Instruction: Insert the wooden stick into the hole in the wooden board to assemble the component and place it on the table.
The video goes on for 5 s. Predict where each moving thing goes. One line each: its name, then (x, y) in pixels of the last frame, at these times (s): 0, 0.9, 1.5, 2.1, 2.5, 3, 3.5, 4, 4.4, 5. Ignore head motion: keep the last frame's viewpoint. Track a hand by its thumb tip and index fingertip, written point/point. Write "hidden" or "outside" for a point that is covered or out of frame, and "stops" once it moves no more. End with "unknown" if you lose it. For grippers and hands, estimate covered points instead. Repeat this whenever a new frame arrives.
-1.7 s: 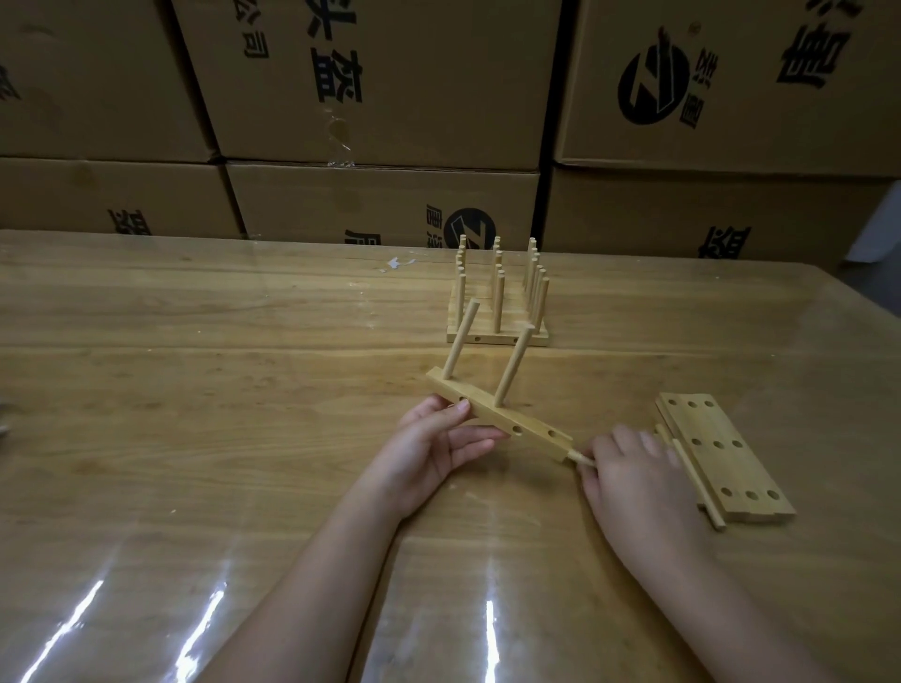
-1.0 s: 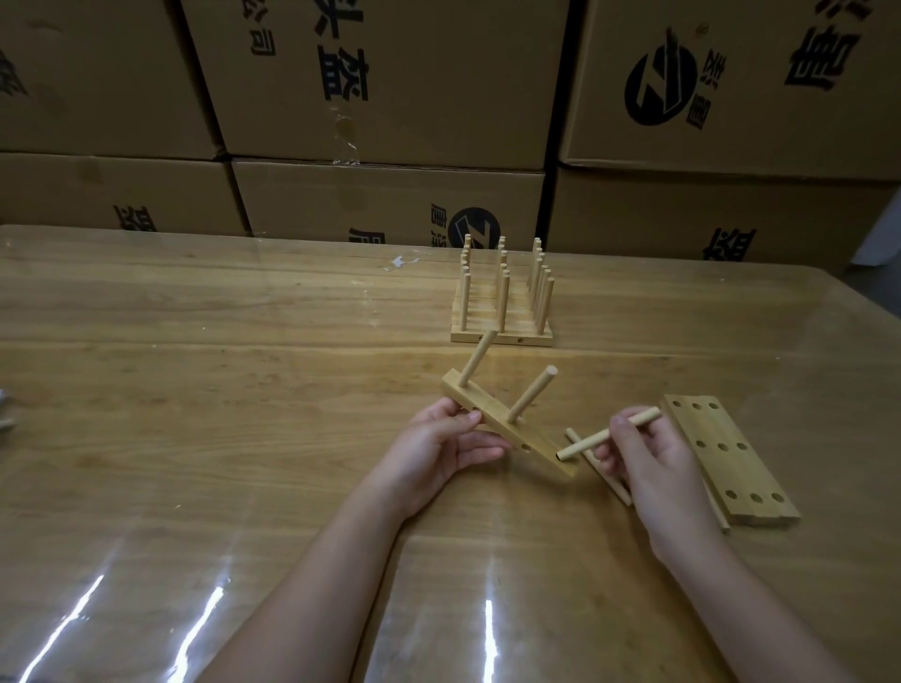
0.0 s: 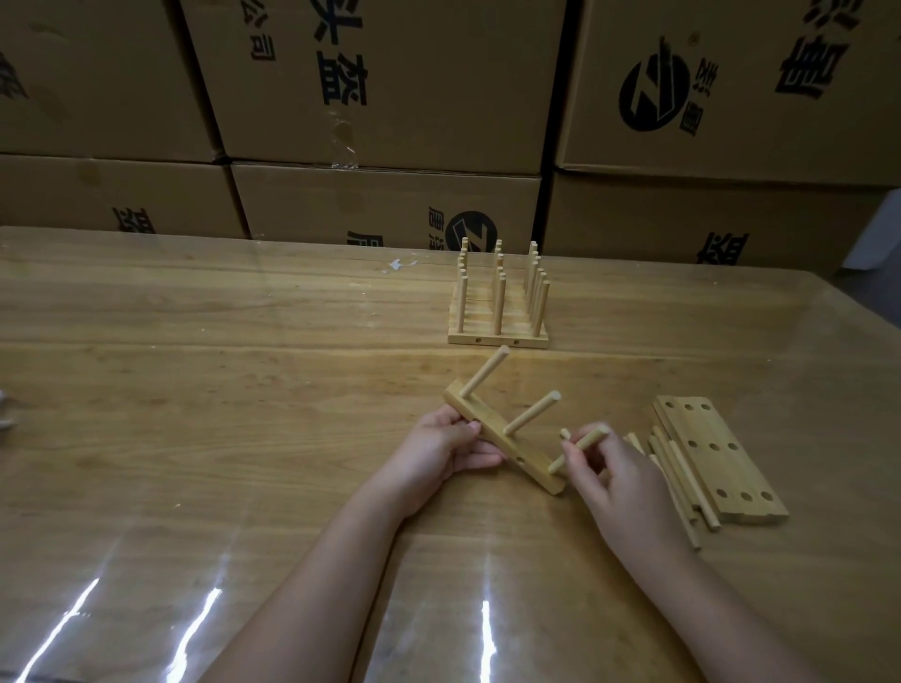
wooden board with pegs: (505, 438) (520, 463) (516, 461) (521, 465) (516, 462) (499, 411) (491, 351) (501, 348) stops
wooden stick: (579, 449) (581, 438) (581, 437) (581, 439) (581, 438) (557, 377) (538, 321) stops
wooden board with holes: (736, 455) (736, 455) (736, 455) (736, 455) (736, 455) (736, 455) (736, 455) (736, 455) (736, 455) (712, 419)
left hand: (483, 428)/(498, 417) (470, 446)/(471, 427) (467, 431)/(463, 426) (479, 450)/(478, 409) (454, 451)/(459, 433) (446, 414)/(445, 394) (458, 351)/(440, 335) (473, 344)/(447, 337) (459, 383)/(457, 371) (482, 450)/(487, 447)
right hand: (560, 448)/(562, 451) (572, 443)/(561, 437) (566, 447)/(564, 447) (595, 430)/(570, 425) (596, 449)/(573, 440) (595, 450)/(577, 438) (593, 446)/(573, 440) (589, 447)/(570, 443) (591, 436)/(600, 419) (737, 460)/(728, 434)

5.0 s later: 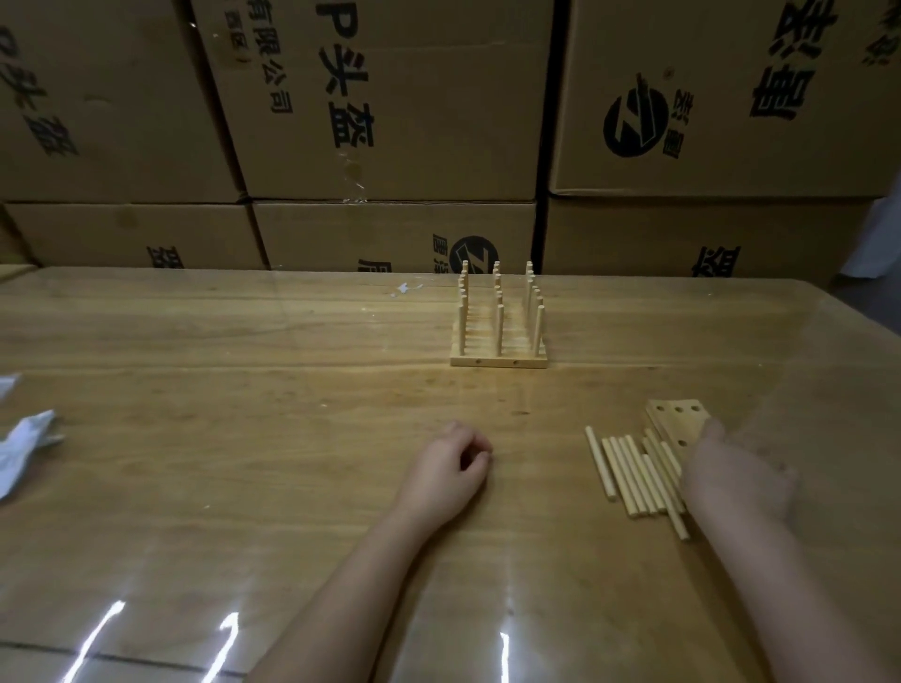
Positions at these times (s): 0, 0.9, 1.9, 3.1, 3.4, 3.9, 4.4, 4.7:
wooden board with holes: (700, 420) (511, 449) (446, 421) (460, 463) (460, 464) (464, 464) stops
wooden stick: (601, 462) (601, 462) (582, 458) (561, 424) (555, 431) (550, 439) stops
left hand: (482, 453)/(487, 451) (483, 443)/(489, 439) (427, 388)/(440, 402) (481, 424)/(500, 414) (484, 423)/(501, 414) (489, 430)/(500, 414) (491, 433)/(506, 416) (491, 438)/(507, 417)
right hand: (723, 457)/(717, 434) (511, 475)/(512, 435) (578, 455)/(575, 432) (565, 427)/(552, 419) (555, 438)/(547, 425) (549, 450)/(537, 437) (547, 451)/(534, 443) (548, 449)/(532, 450)

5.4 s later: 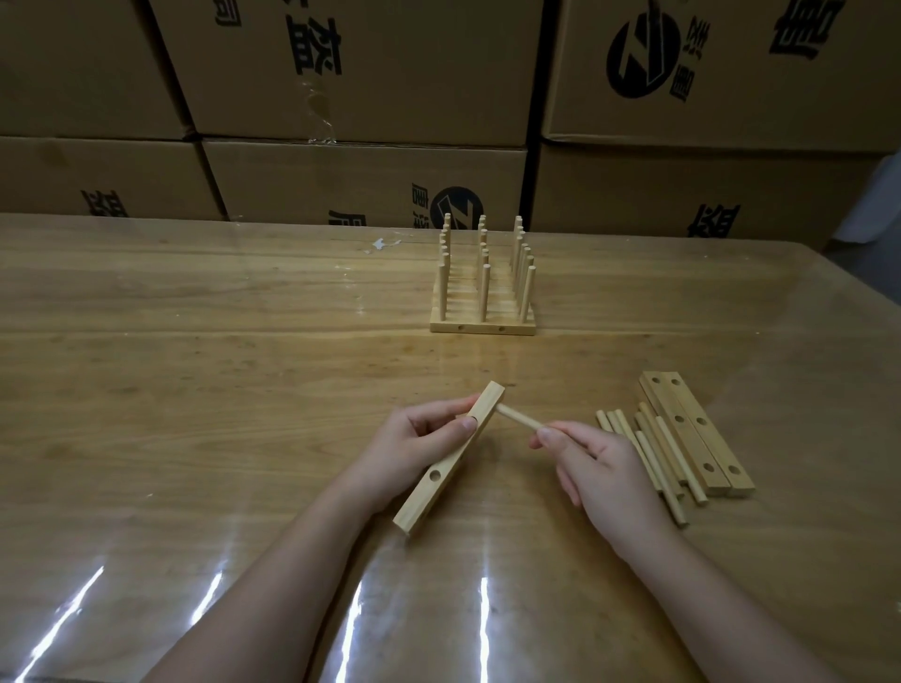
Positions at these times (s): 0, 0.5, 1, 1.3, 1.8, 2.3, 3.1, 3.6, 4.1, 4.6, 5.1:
wooden board with holes: (450, 458) (438, 435) (439, 438) (437, 439) (442, 405) (454, 437) (458, 437) (459, 434) (463, 433) (472, 446) (474, 451)
wooden stick: (539, 428) (529, 405) (527, 408) (526, 408) (446, 311) (514, 356) (503, 348) (503, 348) (498, 343) (518, 357) (523, 362)
wooden stick: (607, 425) hidden hidden hidden (583, 445) (544, 406) (521, 416) (525, 418) (573, 407) (514, 447) (523, 451)
left hand: (479, 420)/(493, 391) (458, 391)/(476, 378) (457, 398)/(474, 379) (456, 400)/(473, 384) (426, 374)/(449, 375) (459, 398)/(476, 413) (459, 395)/(473, 409) (458, 400)/(464, 411) (460, 400)/(467, 405) (467, 410)/(480, 412) (468, 424)/(465, 426)
right hand: (546, 427)/(526, 446) (548, 421)/(539, 420) (553, 420)/(549, 429) (553, 418)/(544, 429) (561, 435)/(573, 396) (570, 406)/(558, 396) (547, 426)/(538, 417) (547, 427)/(540, 412) (554, 411)/(531, 418) (513, 463)/(496, 432) (517, 465)/(506, 445)

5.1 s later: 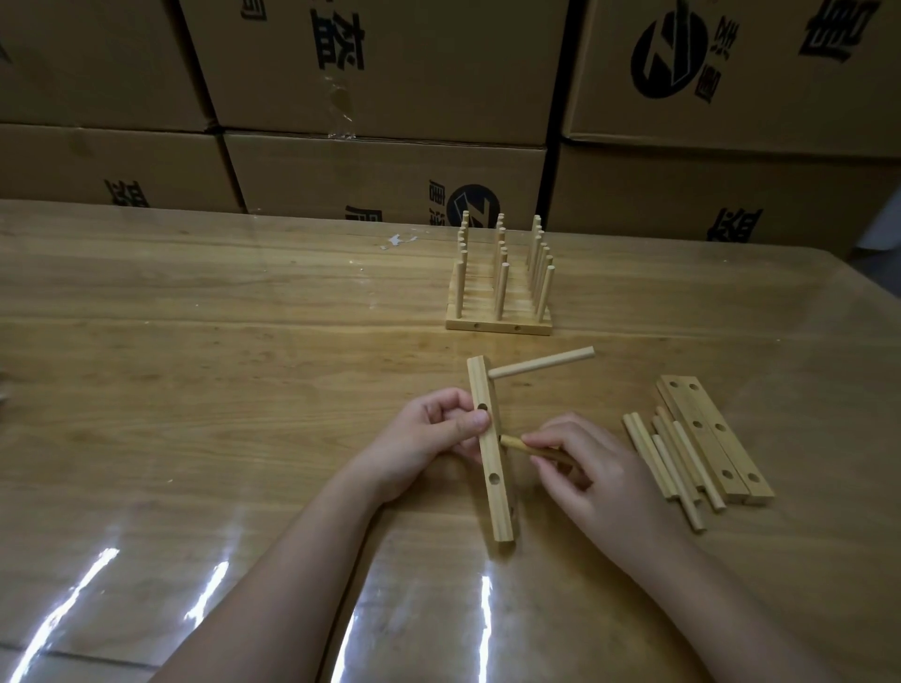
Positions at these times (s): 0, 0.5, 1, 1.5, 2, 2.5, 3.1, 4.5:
wooden board with holes: (490, 449) (489, 455) (489, 458) (462, 428) (461, 433) (460, 429) (443, 410) (443, 408)
wooden stick: (542, 362) (549, 377) (552, 385) (529, 366) (546, 401) (547, 398) (498, 339) (488, 332)
wooden stick: (539, 451) (535, 448) (535, 452) (527, 425) (511, 452) (508, 453) (495, 394) (493, 385)
wooden stick: (578, 435) (578, 435) (578, 435) (578, 435) (578, 435) (578, 435) hidden (504, 460)
left hand: (486, 421)/(482, 424) (488, 422)/(481, 425) (490, 429)/(481, 429) (471, 392)/(477, 401) (473, 389)/(490, 406) (475, 388)/(489, 408) (438, 366)/(467, 380) (431, 366)/(452, 391)
right hand: (534, 464)/(523, 444) (534, 453)/(519, 443) (530, 465)/(518, 450) (562, 431)/(549, 406) (517, 463)/(504, 453) (513, 462)/(506, 485) (580, 410)/(566, 395) (510, 462)/(510, 452)

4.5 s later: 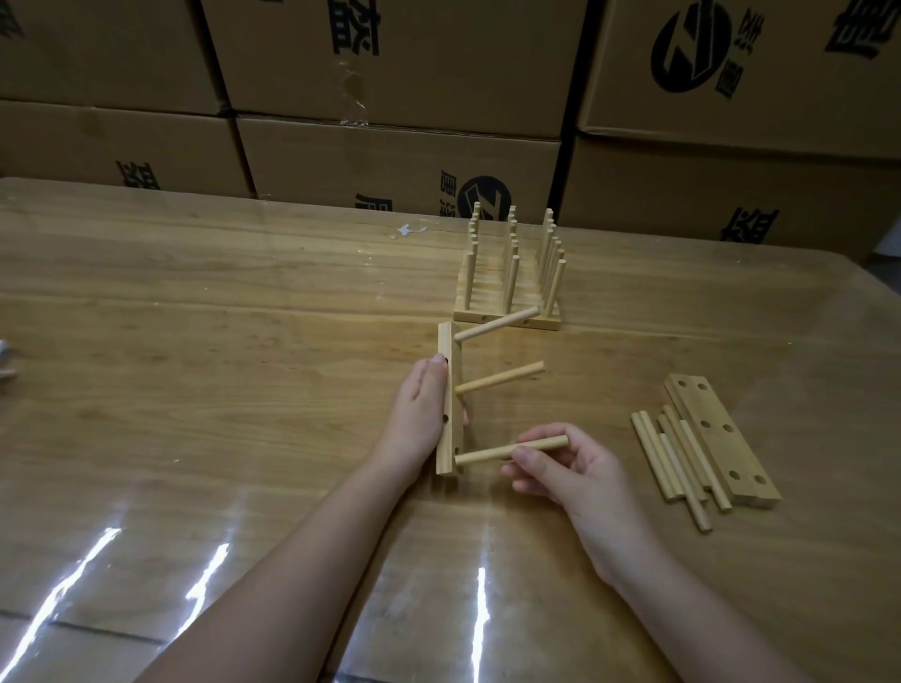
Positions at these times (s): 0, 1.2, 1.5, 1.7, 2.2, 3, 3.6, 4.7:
wooden board with holes: (449, 399) (446, 400) (445, 398) (443, 396) (438, 393) (438, 394) (439, 394) (482, 390)
wooden stick: (497, 324) (504, 333) (501, 330) (498, 327) (492, 323) (495, 329) (498, 334) (484, 299)
wooden stick: (500, 377) (503, 389) (501, 383) (499, 380) (495, 375) (496, 382) (498, 387) (526, 344)
wooden stick: (511, 451) (498, 458) (499, 452) (498, 449) (497, 443) (496, 445) (497, 449) (566, 391)
left hand: (438, 356)/(459, 382) (442, 358)/(459, 384) (439, 357)/(456, 381) (435, 356)/(454, 382) (430, 353)/(451, 373) (432, 351)/(451, 371) (432, 351)/(451, 370) (464, 366)/(469, 368)
right hand: (515, 454)/(515, 444) (494, 476)/(499, 454) (529, 455)/(506, 450) (536, 451)/(526, 453) (546, 443)/(533, 439) (542, 441)/(539, 448) (547, 453)/(543, 472) (529, 441)/(537, 409)

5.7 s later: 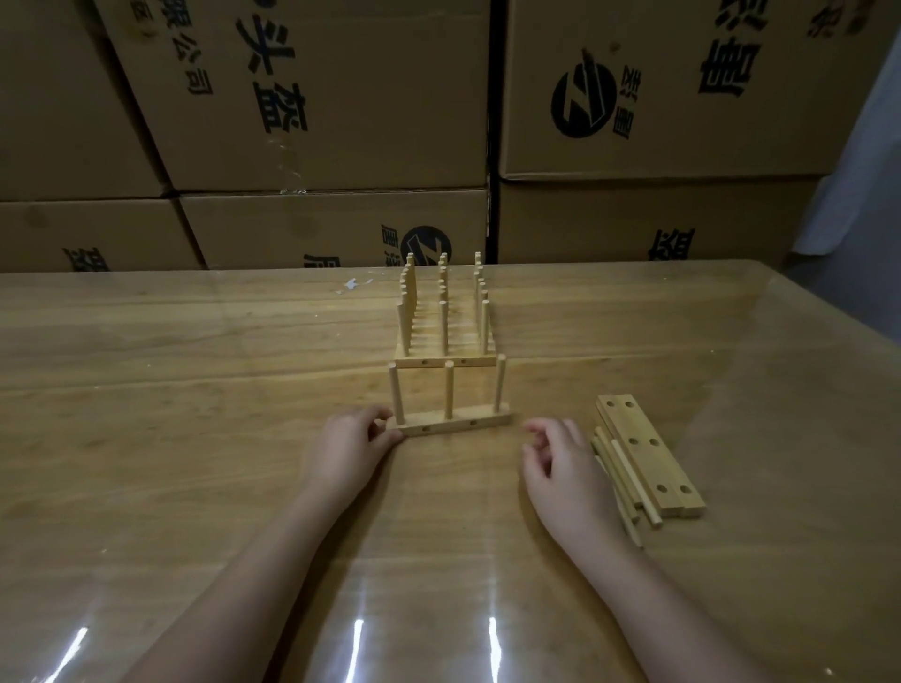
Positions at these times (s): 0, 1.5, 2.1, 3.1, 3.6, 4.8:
wooden board with holes: (450, 421) (436, 371) stops
wooden stick: (396, 393) (391, 338) stops
wooden stick: (449, 390) (435, 337) stops
wooden stick: (500, 383) (477, 335) stops
wooden board with holes: (659, 452) (632, 416) (624, 422) (453, 445) (394, 409) (433, 425)
wooden stick: (580, 481) (580, 481) (580, 481) (558, 461) (548, 451) (528, 393)
left hand: (398, 426)/(392, 406) (409, 446)/(404, 433) (410, 445)/(404, 427) (462, 455)/(477, 442) (396, 412)/(433, 406) (423, 421)/(447, 400)
right hand: (526, 443)/(521, 422) (636, 444)/(633, 420) (637, 436)/(630, 389) (503, 435)/(510, 396) (547, 446)/(550, 418) (562, 403)/(558, 397)

